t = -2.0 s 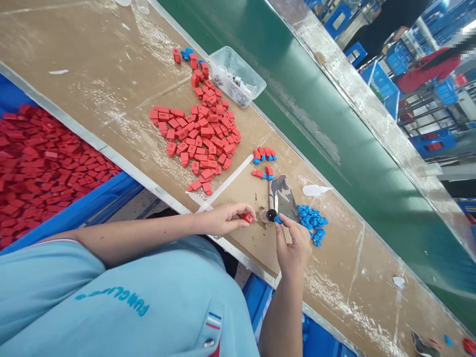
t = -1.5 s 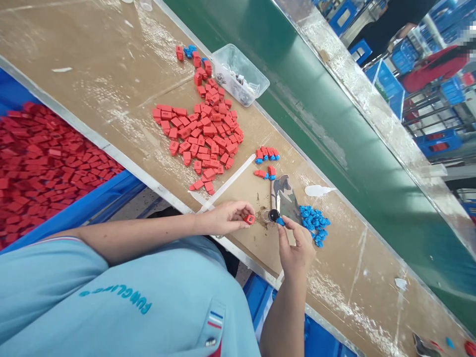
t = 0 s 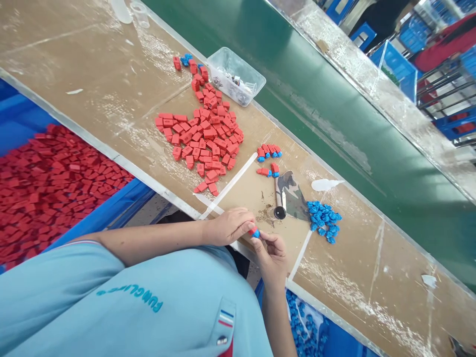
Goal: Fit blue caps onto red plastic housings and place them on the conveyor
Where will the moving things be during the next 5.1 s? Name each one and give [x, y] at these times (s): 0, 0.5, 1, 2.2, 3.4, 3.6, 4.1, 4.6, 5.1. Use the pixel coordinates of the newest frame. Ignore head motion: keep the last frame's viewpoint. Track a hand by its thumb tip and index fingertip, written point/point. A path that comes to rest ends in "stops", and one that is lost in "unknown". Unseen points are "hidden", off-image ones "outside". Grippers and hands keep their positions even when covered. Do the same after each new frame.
red plastic housing: [252, 231] [252, 240] [250, 248] [266, 177] stops
blue cap: [257, 234] [257, 245] hidden [265, 170] stops
red plastic housing: hidden hidden hidden hidden [253, 206] [251, 211] [250, 214] stops
blue cap: hidden hidden hidden [321, 238] [293, 224] [289, 220] [284, 216] [287, 219] [274, 226]
left hand: [255, 226]/[251, 233] [259, 228]/[246, 241] [259, 241]/[245, 253] [229, 172]/[235, 167] [258, 213]/[256, 207] [254, 219]/[258, 213] [244, 219]/[256, 220] [249, 220]/[261, 220] [258, 229]/[258, 218]
right hand: [254, 239]/[257, 236] [279, 246]/[269, 223] [266, 237]/[252, 217] [316, 234]/[320, 234] [292, 228]/[294, 220] [290, 225]/[290, 217] [287, 220]/[284, 213] [288, 223]/[288, 215] [272, 232]/[277, 225]

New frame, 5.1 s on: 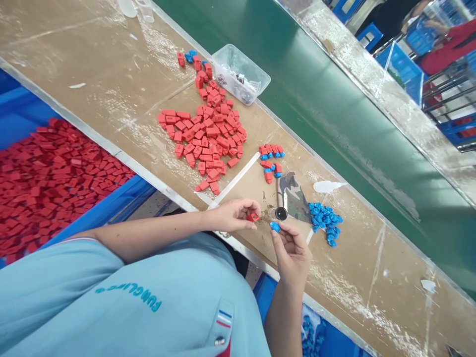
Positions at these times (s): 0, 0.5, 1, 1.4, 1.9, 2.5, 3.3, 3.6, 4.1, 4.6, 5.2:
red plastic housing: [253, 216] [256, 218] [256, 222] [253, 233] [256, 230] [253, 229] [255, 234] [254, 236] [261, 182] [263, 166] [263, 166]
blue cap: [275, 227] [265, 227] [263, 229] [259, 236] [262, 234] [261, 230] [262, 237] [260, 239] [267, 185] [271, 169] [271, 169]
red plastic housing: hidden hidden hidden hidden hidden hidden hidden hidden hidden [215, 188] [245, 208]
blue cap: hidden hidden hidden hidden hidden hidden hidden hidden hidden [314, 231] [298, 227]
left hand: [259, 230]/[259, 218] [256, 226]/[259, 219] [256, 227]/[264, 224] [253, 235]/[257, 237] [258, 234]/[258, 235] [265, 224]/[253, 234] [257, 239]/[258, 240] [255, 240]/[260, 241] [267, 187]/[264, 189] [217, 186]/[219, 191] [242, 213]/[249, 215]
right hand: [273, 233]/[278, 226] [266, 234]/[267, 225] [263, 235]/[263, 227] [258, 241]/[258, 235] [260, 240]/[263, 230] [263, 237]/[260, 231] [261, 245]/[261, 236] [261, 245]/[259, 241] [315, 233]/[316, 230] [314, 232]/[313, 226] [297, 232]/[300, 223]

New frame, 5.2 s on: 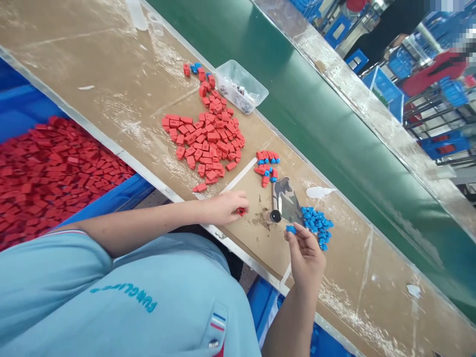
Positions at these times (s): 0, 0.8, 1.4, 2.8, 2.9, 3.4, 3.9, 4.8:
red plastic housing: [241, 210] [249, 215] [251, 218] [252, 225] [254, 220] [249, 208] [248, 217] [246, 227]
blue cap: [291, 229] [280, 219] [263, 226] [257, 229] [260, 220] [257, 205] [257, 217] [253, 227]
left hand: [238, 214]/[245, 217] [246, 220]/[254, 220] [248, 221]/[258, 220] [254, 231]/[255, 229] [257, 221]/[259, 220] [253, 202]/[252, 211] [258, 211]/[249, 221] [260, 226]/[243, 231]
right hand: [290, 233]/[293, 225] [282, 222]/[280, 216] [265, 231]/[267, 223] [255, 235]/[257, 226] [270, 234]/[274, 222] [311, 238]/[315, 236] [270, 236]/[270, 228] [252, 232]/[249, 229]

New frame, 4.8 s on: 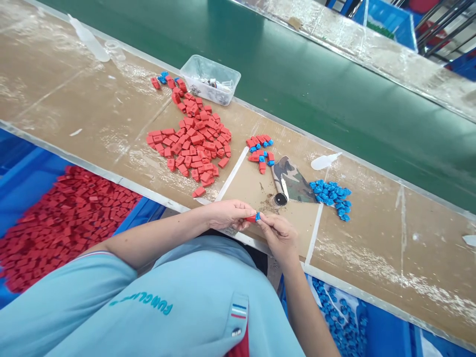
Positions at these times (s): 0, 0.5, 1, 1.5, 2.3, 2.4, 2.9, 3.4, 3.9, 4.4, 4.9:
red plastic housing: [251, 218] [248, 170] [244, 158] stops
blue cap: [258, 216] [255, 173] [256, 160] stops
red plastic housing: hidden hidden hidden hidden [245, 201] [246, 203] [255, 204] [254, 204] [259, 207] [257, 213] [256, 217]
blue cap: hidden [342, 214] [347, 223] [334, 217] [292, 207] [292, 207] [287, 202] [285, 201] [267, 210] [265, 216] [262, 221]
left hand: [264, 214]/[251, 223] [252, 173]/[254, 173] [216, 173]/[215, 173] [202, 191]/[208, 181] [250, 210]/[245, 200] [251, 210]/[246, 201] [256, 207]/[264, 206] [255, 209]/[259, 205] [258, 210]/[270, 207] [259, 216]/[263, 215] [260, 221]/[262, 221]
right hand: [260, 221]/[256, 219] [341, 218]/[344, 215] [338, 218]/[345, 216] [328, 217]/[339, 210] [294, 212]/[296, 207] [294, 211]/[295, 205] [290, 206]/[288, 198] [287, 204]/[285, 198] [271, 217]/[270, 209] [267, 222]/[265, 215] [263, 225]/[262, 220]

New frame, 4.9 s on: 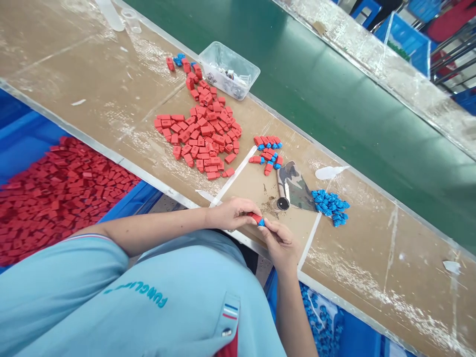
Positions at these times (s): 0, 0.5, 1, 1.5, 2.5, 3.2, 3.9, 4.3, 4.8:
red plastic housing: [257, 218] [255, 207] [256, 200] [252, 163] stops
blue cap: [262, 222] [263, 205] [265, 198] [260, 165] stops
red plastic housing: hidden hidden hidden hidden [248, 195] [257, 203] [258, 203] [259, 206] [258, 209]
blue cap: hidden hidden [340, 224] [335, 222] [296, 215] [288, 206] [287, 205] [275, 212] [266, 212]
left hand: [260, 223]/[261, 222] [261, 201]/[257, 210] [264, 196]/[260, 201] [239, 160]/[242, 157] [245, 198]/[251, 197] [258, 209]/[264, 203] [256, 208]/[265, 204] [257, 211]/[264, 206] [259, 212]/[264, 209]
right hand: [262, 227]/[261, 221] [324, 218]/[330, 214] [330, 220]/[338, 217] [330, 217]/[332, 219] [297, 218]/[298, 213] [290, 208]/[288, 202] [288, 206]/[287, 202] [276, 218]/[278, 209] [266, 218]/[265, 210]

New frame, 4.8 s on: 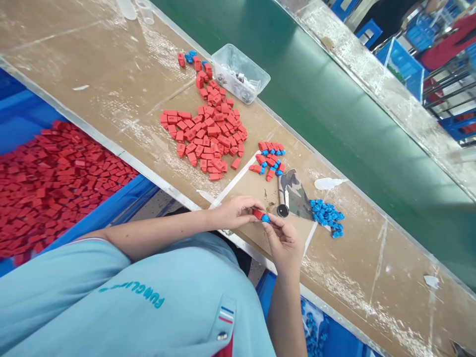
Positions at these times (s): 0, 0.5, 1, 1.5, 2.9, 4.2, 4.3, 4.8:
red plastic housing: [258, 214] [255, 223] [255, 211] [252, 207] [255, 227] [257, 185] [257, 183] [256, 172]
blue cap: [266, 218] [260, 227] [264, 209] [261, 203] [261, 227] [261, 188] [260, 178] [263, 176]
left hand: [258, 218]/[264, 215] [255, 226]/[259, 230] [262, 209]/[262, 217] [258, 202]/[257, 214] [265, 227]/[256, 234] [255, 185]/[257, 188] [257, 176]/[260, 179] [227, 173]/[225, 166]
right hand: [265, 224]/[265, 216] [261, 232]/[259, 227] [292, 231]/[296, 221] [330, 235]/[332, 233] [261, 232]/[257, 228] [321, 241]/[323, 235] [326, 240]/[331, 238] [322, 234]/[329, 235]

